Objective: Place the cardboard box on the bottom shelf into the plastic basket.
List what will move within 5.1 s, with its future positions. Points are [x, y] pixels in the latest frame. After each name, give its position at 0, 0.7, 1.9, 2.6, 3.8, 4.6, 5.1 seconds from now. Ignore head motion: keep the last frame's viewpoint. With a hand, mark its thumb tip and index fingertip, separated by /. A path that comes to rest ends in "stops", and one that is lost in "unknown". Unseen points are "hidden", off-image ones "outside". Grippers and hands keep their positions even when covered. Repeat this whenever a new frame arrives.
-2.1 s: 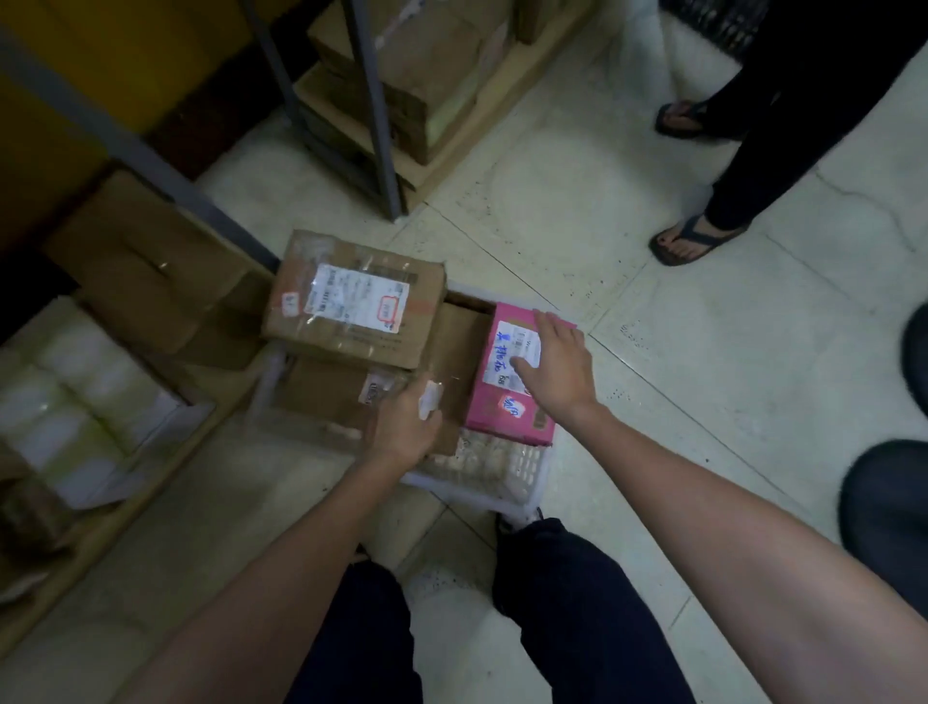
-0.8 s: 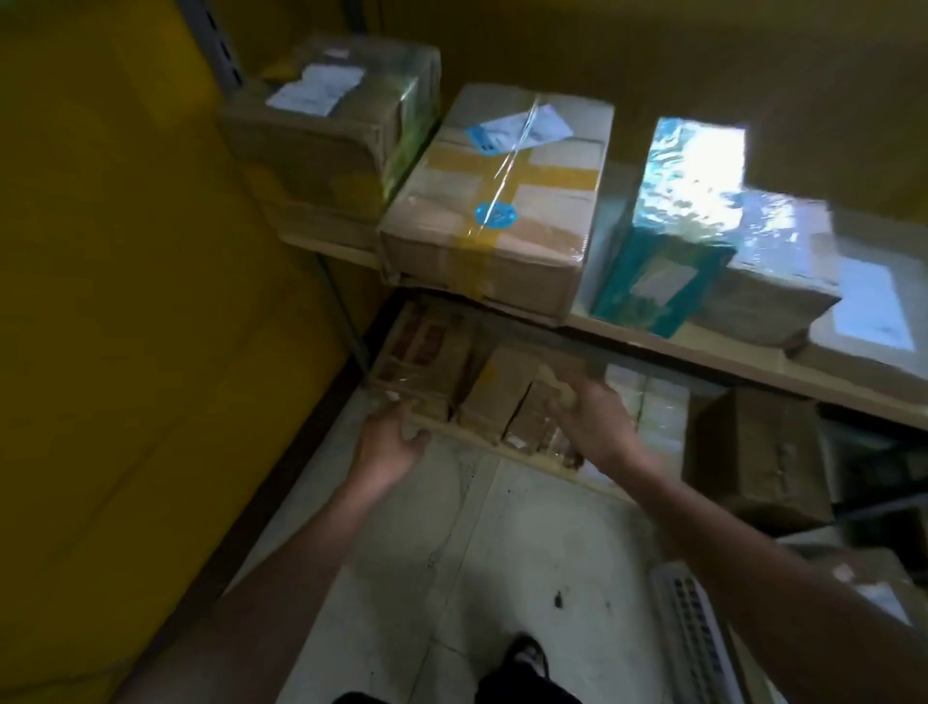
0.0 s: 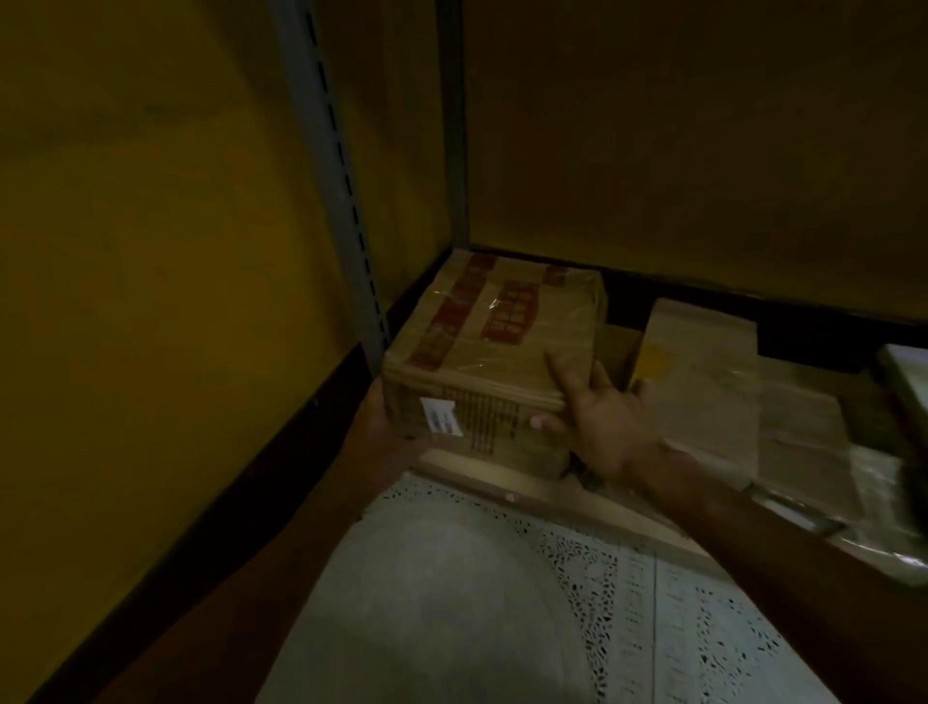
large cardboard box with red tape: [493, 356] [488, 328] [484, 378] [467, 375] stops
long cardboard box with yellow tape patch: [696, 392] [696, 392] [696, 392] [688, 404] [697, 432] outside hidden
left hand: [442, 428]/[402, 362] [403, 309]/[354, 252] [440, 451]/[401, 373] [650, 486]/[664, 412] [718, 376]/[707, 348] outside/[923, 410] unknown
right hand: [532, 412]/[550, 347] [746, 144]/[674, 162] [534, 353]/[553, 336] [673, 486]/[681, 386] [837, 336]/[817, 265] outside unknown

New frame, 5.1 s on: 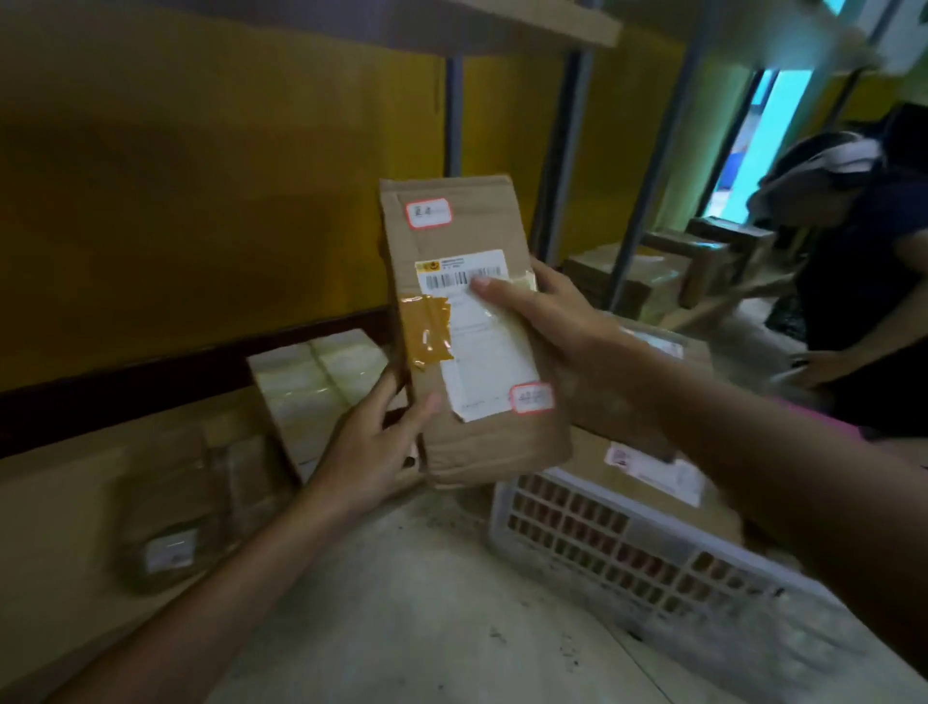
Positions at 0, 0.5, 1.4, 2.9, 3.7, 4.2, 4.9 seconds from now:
long cardboard box with yellow tape patch: [471, 331] [658, 407] [630, 443] hidden hidden hidden hidden
small brown box with white label: [167, 515] [167, 515] [167, 515] [78, 516] [136, 492] [32, 549] [19, 562]
small tape-wrapped parcel: [254, 486] [254, 486] [254, 486] [254, 486] [254, 486] [254, 486] [194, 521]
left hand: [438, 389]/[430, 334] [636, 439]/[628, 372] [597, 442]/[593, 400] [55, 543]/[44, 531] [118, 594]/[94, 535] [39, 635]/[40, 565] [176, 582]/[118, 504]
right hand: [473, 286]/[478, 274] [650, 357]/[637, 351] [581, 369]/[565, 366] [72, 397]/[90, 437] [164, 468]/[158, 481] [68, 554]/[65, 529] [179, 499]/[158, 508]

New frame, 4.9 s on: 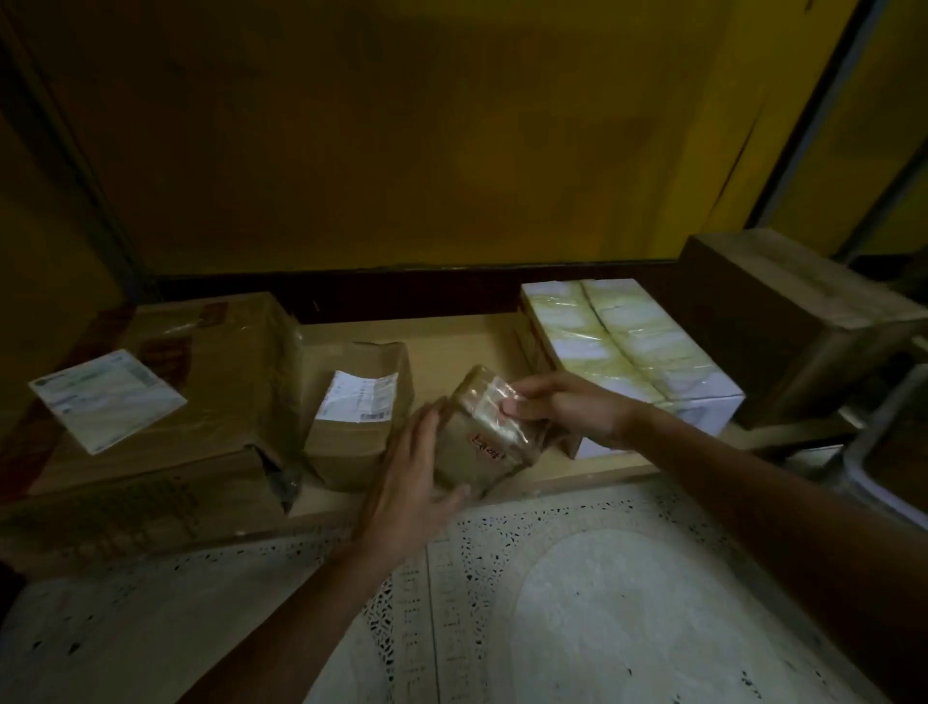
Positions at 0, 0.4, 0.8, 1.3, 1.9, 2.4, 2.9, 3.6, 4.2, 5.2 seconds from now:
small tape-wrapped parcel: [486, 431] [530, 427] [570, 361] [866, 343] outside outside outside outside hidden hidden
white box with yellowish tape: [631, 356] [631, 356] [631, 356] [631, 356] [631, 356] [631, 356] [631, 356] [631, 356] [633, 366] [608, 310]
left hand: [477, 486]/[443, 394] [547, 456]/[518, 409] [611, 397]/[553, 396] [917, 294]/[831, 298] outside outside outside outside [633, 423]/[599, 361] [576, 310]/[519, 281]
right hand: [502, 409]/[483, 411] [557, 358]/[540, 369] [645, 360]/[659, 300] outside outside outside outside outside [720, 359]/[734, 307] [797, 215]/[734, 211]

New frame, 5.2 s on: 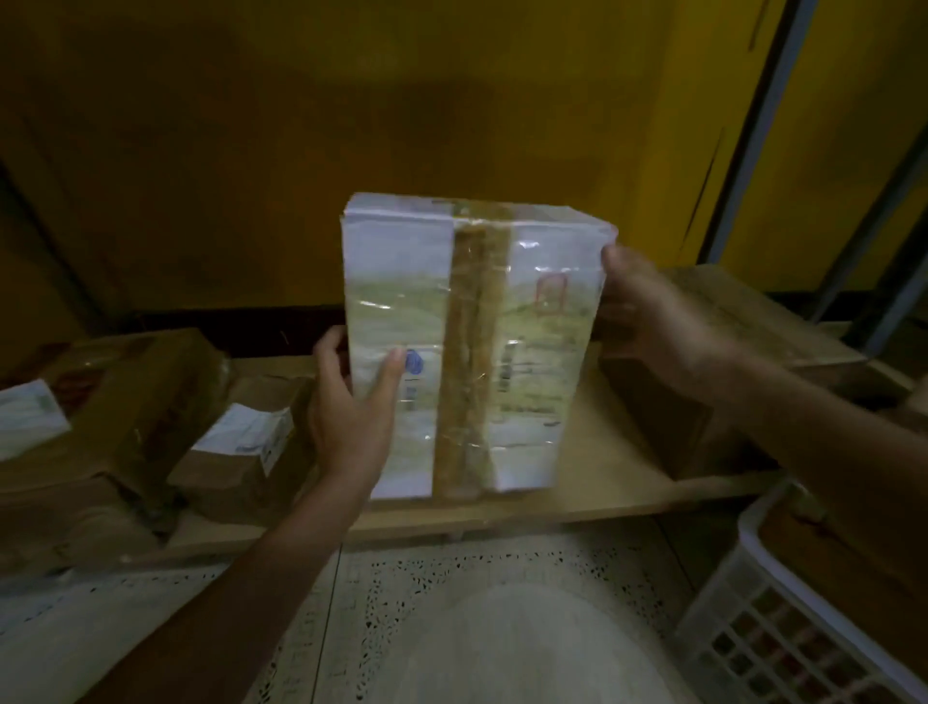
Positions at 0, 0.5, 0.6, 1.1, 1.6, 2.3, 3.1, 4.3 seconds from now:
white box with yellowish tape: [467, 348] [498, 377] [483, 382] [469, 427] [459, 437] [440, 416] stops
plain cardboard box with clear tape: [732, 370] [732, 370] [732, 370] [732, 370] [732, 370] [715, 363] [673, 372] [657, 345]
left hand: [401, 349]/[351, 320] [438, 403]/[396, 346] [422, 405]/[389, 356] [396, 417]/[359, 393] [416, 522]/[400, 456] [695, 428]/[652, 355] [609, 393]/[598, 335] [610, 348]/[580, 293]
right hand: [592, 255]/[569, 251] [583, 307]/[601, 249] [574, 319]/[589, 254] [504, 426]/[514, 355] [502, 405]/[510, 383] [721, 366]/[753, 297] [712, 353]/[736, 311] [722, 297]/[741, 252]

